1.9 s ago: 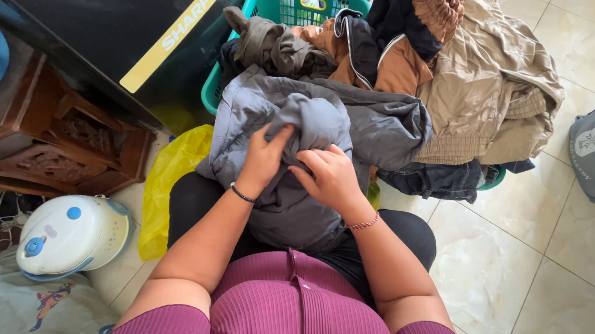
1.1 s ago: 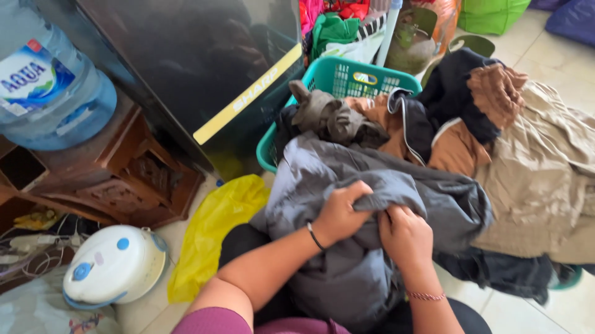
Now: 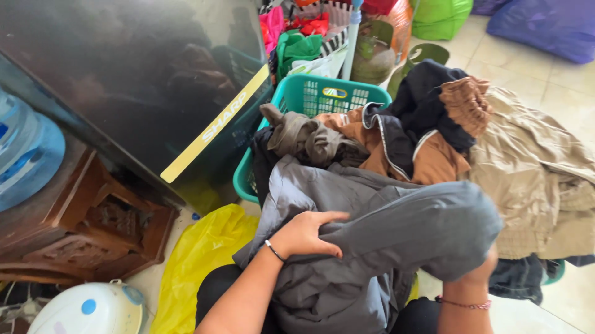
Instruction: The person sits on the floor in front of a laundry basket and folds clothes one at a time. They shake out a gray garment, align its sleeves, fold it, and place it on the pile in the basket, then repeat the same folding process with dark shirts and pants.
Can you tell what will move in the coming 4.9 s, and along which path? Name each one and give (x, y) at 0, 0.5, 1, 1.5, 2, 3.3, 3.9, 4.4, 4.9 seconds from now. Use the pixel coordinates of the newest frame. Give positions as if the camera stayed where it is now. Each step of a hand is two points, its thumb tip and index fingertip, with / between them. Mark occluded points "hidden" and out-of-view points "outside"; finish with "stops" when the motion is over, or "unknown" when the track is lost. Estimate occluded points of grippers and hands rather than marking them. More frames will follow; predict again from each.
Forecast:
gray jacket: (349, 241) (336, 235) (336, 235) (337, 235) (342, 233) (332, 237) (339, 236) (346, 231) (339, 236)
left hand: (338, 253)/(344, 218) (309, 195)/(310, 177) (323, 216)/(327, 201) (338, 224)/(337, 203) (342, 226)/(341, 201) (355, 249)/(362, 211) (332, 214)/(327, 199) (317, 198)/(313, 183) (331, 214)/(333, 210)
right hand: (472, 228)/(458, 209) (465, 212)/(466, 212) (338, 243)/(350, 235) (355, 230)/(363, 229) (365, 244)/(366, 242) (352, 239)/(353, 233) (424, 226)/(438, 201) (491, 212)/(490, 211) (350, 241)/(353, 235)

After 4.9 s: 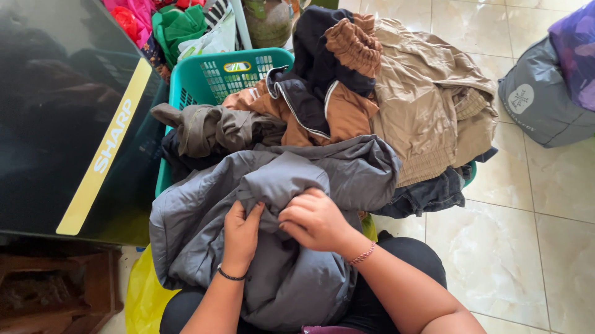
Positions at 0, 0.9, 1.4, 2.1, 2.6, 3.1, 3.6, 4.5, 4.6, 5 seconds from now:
left hand: (262, 202)/(264, 197) (294, 230)/(292, 222) (289, 223)/(281, 209) (228, 205)/(230, 184) (291, 226)/(277, 192) (236, 200)/(245, 186) (272, 208)/(270, 210) (298, 220)/(294, 215) (299, 220)/(295, 215) (296, 221)/(280, 197)
right hand: (283, 226)/(283, 220) (303, 209)/(313, 205) (309, 204)/(312, 202) (456, 143)/(452, 148) (297, 217)/(304, 209) (294, 218)/(303, 213) (288, 247)/(290, 240) (316, 222)/(317, 219) (316, 224)/(319, 222) (316, 221)/(316, 212)

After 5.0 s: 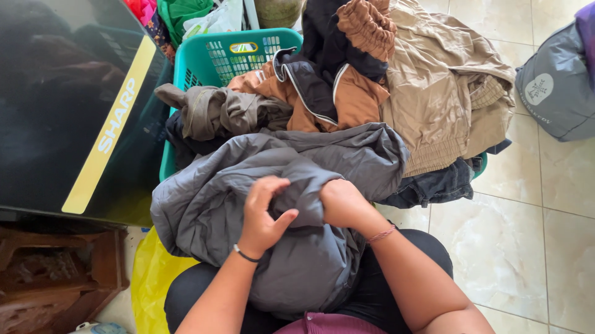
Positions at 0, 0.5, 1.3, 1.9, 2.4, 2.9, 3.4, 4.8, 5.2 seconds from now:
left hand: (300, 208)/(285, 183) (217, 181)/(222, 165) (282, 208)/(275, 191) (258, 188)/(266, 175) (266, 197)/(267, 175) (264, 191)/(261, 179) (273, 206)/(278, 180) (249, 186)/(245, 182) (287, 210)/(276, 181)
right hand: (320, 208)/(320, 200) (366, 167)/(362, 150) (338, 160)/(342, 155) (286, 198)/(280, 191) (294, 208)/(292, 194) (325, 179)/(319, 182) (312, 184)/(309, 142) (348, 160)/(355, 129) (335, 169)/(339, 159)

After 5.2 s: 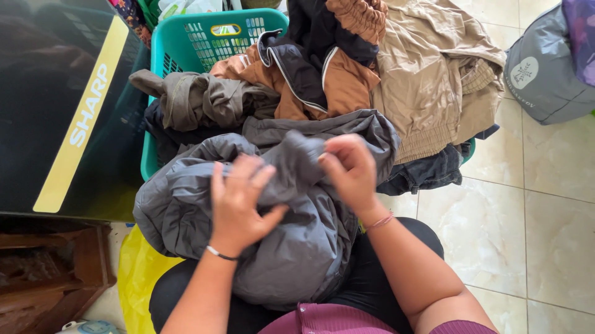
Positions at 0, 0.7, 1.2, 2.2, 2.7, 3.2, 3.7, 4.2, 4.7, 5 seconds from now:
gray jacket: (270, 202) (270, 201) (269, 199) (275, 198) (273, 194) (273, 193) (272, 195) (278, 193) (278, 195) (276, 198)
left hand: (277, 203)/(265, 173) (272, 193)/(268, 186) (270, 189)/(268, 182) (252, 181)/(242, 172) (283, 212)/(269, 162) (268, 201)/(274, 192) (242, 186)/(249, 176) (262, 193)/(266, 189) (264, 214)/(271, 207) (239, 196)/(243, 187)
right hand: (326, 159)/(330, 149) (287, 198)/(284, 186) (301, 179)/(301, 171) (317, 163)/(319, 155) (288, 201)/(292, 188) (285, 201)/(278, 185) (323, 161)/(328, 162) (304, 170)/(295, 163) (299, 191)/(299, 179) (312, 183)/(311, 178)

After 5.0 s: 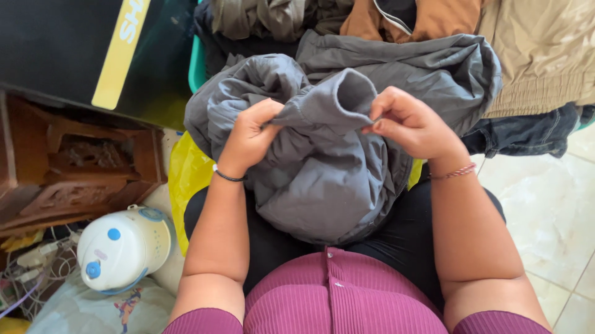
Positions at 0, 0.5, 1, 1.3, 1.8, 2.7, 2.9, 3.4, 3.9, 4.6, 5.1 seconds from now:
gray jacket: (325, 135) (306, 159) (312, 215) (343, 179) (371, 178) (344, 168) (343, 162) (342, 171) (317, 175) (332, 154) (325, 134)
left hand: (285, 124)/(291, 115) outside outside (190, 107)/(162, 94) (408, 138)/(408, 108) (293, 83)/(260, 60) (300, 82)/(294, 18) (373, 109)/(383, 92) (313, 44)/(313, 23) (301, 21)/(290, 28) (343, 128)/(339, 114)
right hand: (372, 125)/(372, 118) (385, 96)/(394, 74) (566, 56)/(577, 37) (563, 43)/(576, 24) (545, 75)/(565, 52) (497, 87)/(518, 75) (495, 78)/(514, 51) (460, 101)/(447, 67) (347, 148)/(404, 83) (407, 109)/(407, 104) (352, 114)/(353, 108)

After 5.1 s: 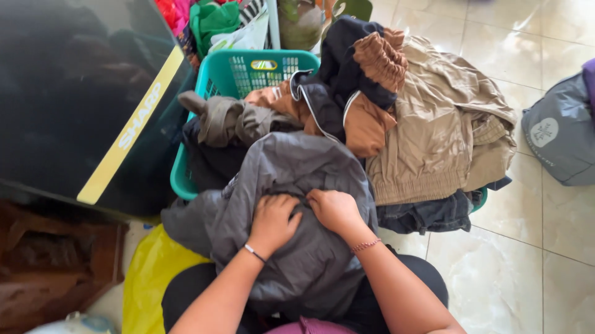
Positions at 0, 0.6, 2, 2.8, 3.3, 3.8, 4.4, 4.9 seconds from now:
left hand: (303, 213)/(299, 201) (299, 222)/(293, 214) (287, 210)/(284, 198) (288, 210)/(266, 168) (288, 213)/(287, 213) (277, 204)/(281, 195) (280, 208)/(269, 213) (300, 221)/(283, 228)
right hand: (309, 201)/(310, 197) (303, 194)/(306, 191) (300, 219)/(300, 218) (331, 197)/(331, 191) (293, 226)/(296, 220) (283, 228)/(276, 209) (320, 188)/(320, 183) (311, 215)/(321, 208)

